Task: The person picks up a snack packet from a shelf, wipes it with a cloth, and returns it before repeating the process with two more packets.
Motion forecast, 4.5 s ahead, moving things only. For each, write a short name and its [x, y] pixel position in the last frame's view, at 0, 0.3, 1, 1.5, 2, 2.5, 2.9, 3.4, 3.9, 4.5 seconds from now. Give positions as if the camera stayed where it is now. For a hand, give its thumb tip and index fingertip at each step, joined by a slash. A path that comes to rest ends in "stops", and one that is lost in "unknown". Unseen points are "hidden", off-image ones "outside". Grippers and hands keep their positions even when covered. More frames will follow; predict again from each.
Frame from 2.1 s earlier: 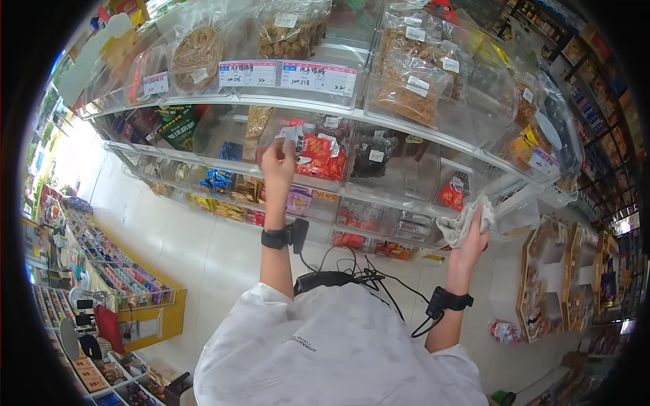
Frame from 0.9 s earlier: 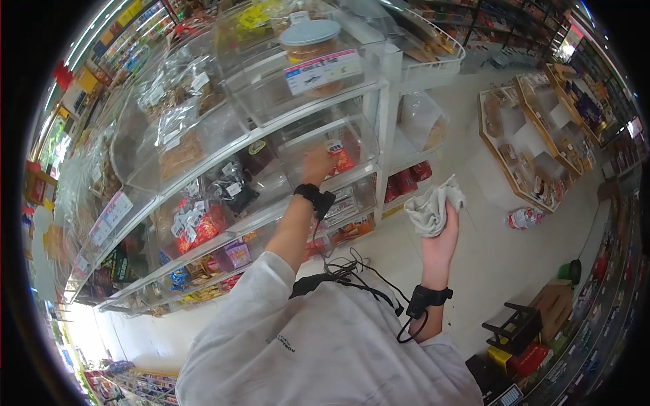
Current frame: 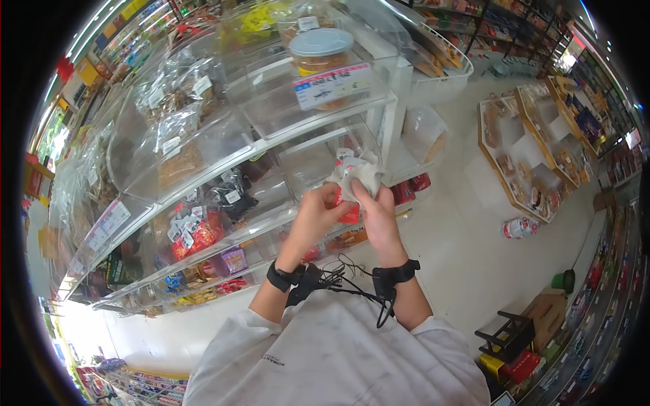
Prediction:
white cleaning cloth: [357, 177] [341, 185] [307, 192] [309, 208] [291, 222] [287, 226] [293, 219] [292, 232] [295, 218] [237, 239]
red and white snack packet: [347, 206] [329, 223] [284, 233] [300, 241] [280, 243] [280, 239] [286, 237] [275, 215] [228, 213] [210, 236]
left hand: [352, 203]/[348, 197] [332, 229]/[326, 223] [287, 235]/[286, 230] [270, 220]/[274, 217] [270, 210]/[270, 204] [260, 207]/[261, 200] [267, 212]/[266, 199] [264, 212]/[270, 213] [212, 207]/[224, 211] [209, 240]/[213, 232]
right hand: [360, 179]/[352, 172] [340, 178]/[331, 181] [309, 192]/[307, 183] [301, 199]/[300, 203] [283, 227]/[287, 216] [280, 219]/[280, 213] [287, 216]/[291, 211] [281, 228]/[283, 227] [289, 209]/[289, 207] [223, 239]/[228, 233]

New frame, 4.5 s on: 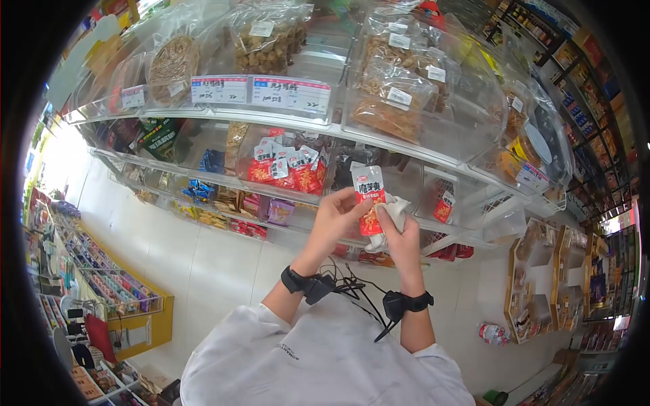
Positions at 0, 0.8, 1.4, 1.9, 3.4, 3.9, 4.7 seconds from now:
white cleaning cloth: [391, 219] [458, 251] [500, 278] [497, 264] [451, 214] [446, 219] [457, 224]
red and white snack packet: [370, 199] [315, 166] hidden hidden hidden hidden hidden
red and white snack packet: [445, 206] [445, 206] [451, 209] [468, 206] [431, 230] [425, 239] [441, 238]
left hand: [369, 202]/[371, 197] [343, 175]/[345, 170] [455, 212]/[450, 205] [468, 212]/[460, 206] [432, 237]/[423, 232] [436, 238]/[432, 232] [445, 242]/[439, 235]
right hand: [381, 211]/[379, 206] [468, 243]/[461, 237] [510, 276]/[503, 269] [510, 267]/[499, 258] [443, 211]/[437, 211] [450, 220]/[443, 212] [456, 218]/[447, 217]

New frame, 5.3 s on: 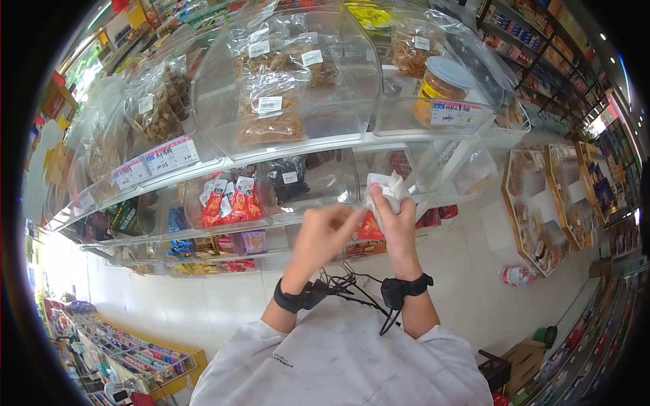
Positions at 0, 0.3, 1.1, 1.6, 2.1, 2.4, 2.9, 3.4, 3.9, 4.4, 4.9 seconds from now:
white cleaning cloth: [390, 194] [359, 220] [357, 219] [304, 220] [269, 205] [281, 221] [349, 241] [449, 285] [458, 318] [405, 333] [388, 334]
red and white snack packet: [375, 210] [355, 248] [313, 200] [273, 202] [264, 237] [238, 231] [197, 199] hidden hidden hidden hidden
left hand: [354, 213]/[350, 216] [345, 213]/[349, 213] [280, 191]/[284, 187] [260, 202]/[263, 198] [256, 223]/[263, 216] [234, 221]/[236, 223] [213, 194]/[204, 187] [344, 263]/[344, 267] [346, 269]/[348, 265] [338, 255]/[337, 253] [343, 260]/[342, 247]
right hand: [376, 191]/[372, 194] [347, 220]/[345, 225] [363, 192]/[352, 203] [287, 212]/[291, 216] [259, 209]/[267, 206] [275, 214]/[281, 210] [358, 226]/[360, 218] [464, 285]/[457, 274] [468, 319]/[463, 310] [401, 334]/[404, 331] [395, 335]/[390, 332]

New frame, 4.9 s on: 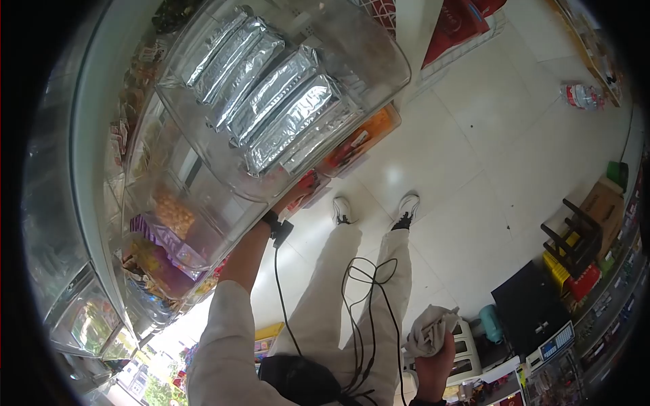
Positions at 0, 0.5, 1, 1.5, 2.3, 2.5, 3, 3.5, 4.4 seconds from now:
white cleaning cloth: [430, 331] [417, 322] [418, 324] [415, 328] [416, 329] [415, 328] [412, 327] stops
left hand: [314, 193]/[304, 167] [317, 188]/[305, 176] [288, 194]/[280, 182] [274, 190]/[274, 181] [282, 175]/[279, 164] [282, 173]/[279, 163] [277, 172]/[274, 162] [277, 173]/[273, 163] [281, 164]/[276, 154]
right hand: [442, 333]/[434, 321] [432, 322]/[420, 312] [434, 326]/[422, 316] [429, 329]/[419, 318] [402, 339]/[418, 325] [410, 336]/[416, 324] [426, 328]/[416, 317] [424, 325]/[415, 315] [421, 325]/[410, 315]

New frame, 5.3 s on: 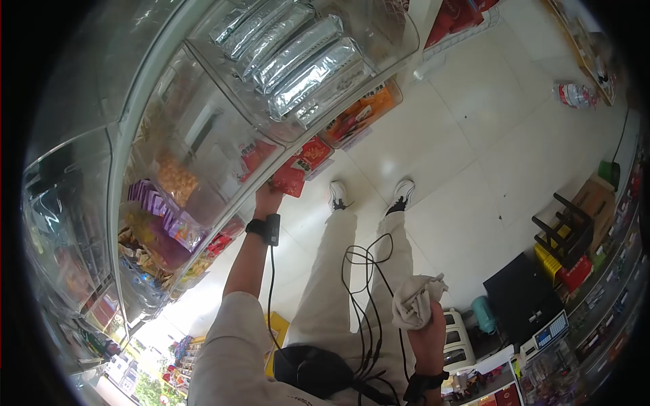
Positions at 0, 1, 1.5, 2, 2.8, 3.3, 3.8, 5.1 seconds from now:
white cleaning cloth: [416, 299] [448, 293] [468, 380] hidden hidden hidden hidden hidden
bunch of red snack packets: [274, 170] [349, 237] [387, 244] hidden outside outside stops
left hand: [286, 178]/[279, 166] [352, 244]/[357, 233] [373, 319]/[376, 273] unknown
right hand: [432, 298]/[419, 287] [468, 289]/[449, 269] [507, 379]/[491, 344] unknown

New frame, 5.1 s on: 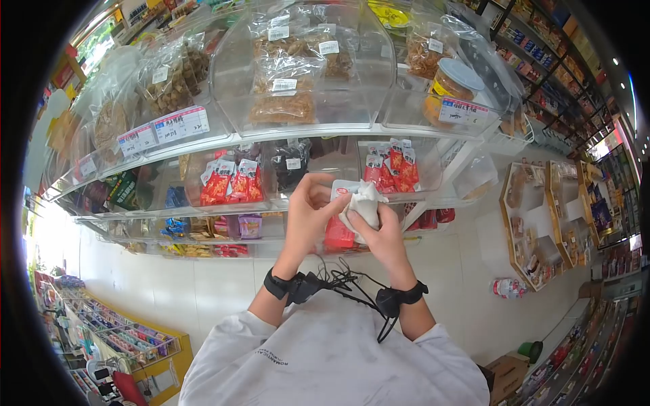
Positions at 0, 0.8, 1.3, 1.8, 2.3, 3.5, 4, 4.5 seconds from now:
white cleaning cloth: [365, 205] [360, 181] [378, 181] [357, 185] [345, 201] [323, 207] [322, 203] [348, 181]
red and white snack packet: [342, 215] [353, 216] [358, 208] [343, 193] [333, 191] [288, 184] [292, 192] [285, 180]
left hand: [350, 195]/[340, 191] [352, 182]/[361, 197] [359, 185]/[357, 187] [340, 177]/[340, 172] [320, 165]/[322, 163] [269, 187]/[278, 180] [273, 181]/[281, 176] [284, 177]/[285, 175]
right hand: [358, 208]/[356, 202] [353, 201]/[356, 181] [375, 182]/[370, 181] [351, 181]/[348, 179] [337, 197]/[333, 195] [315, 195]/[316, 189] [312, 191]/[312, 187] [349, 162]/[350, 158]

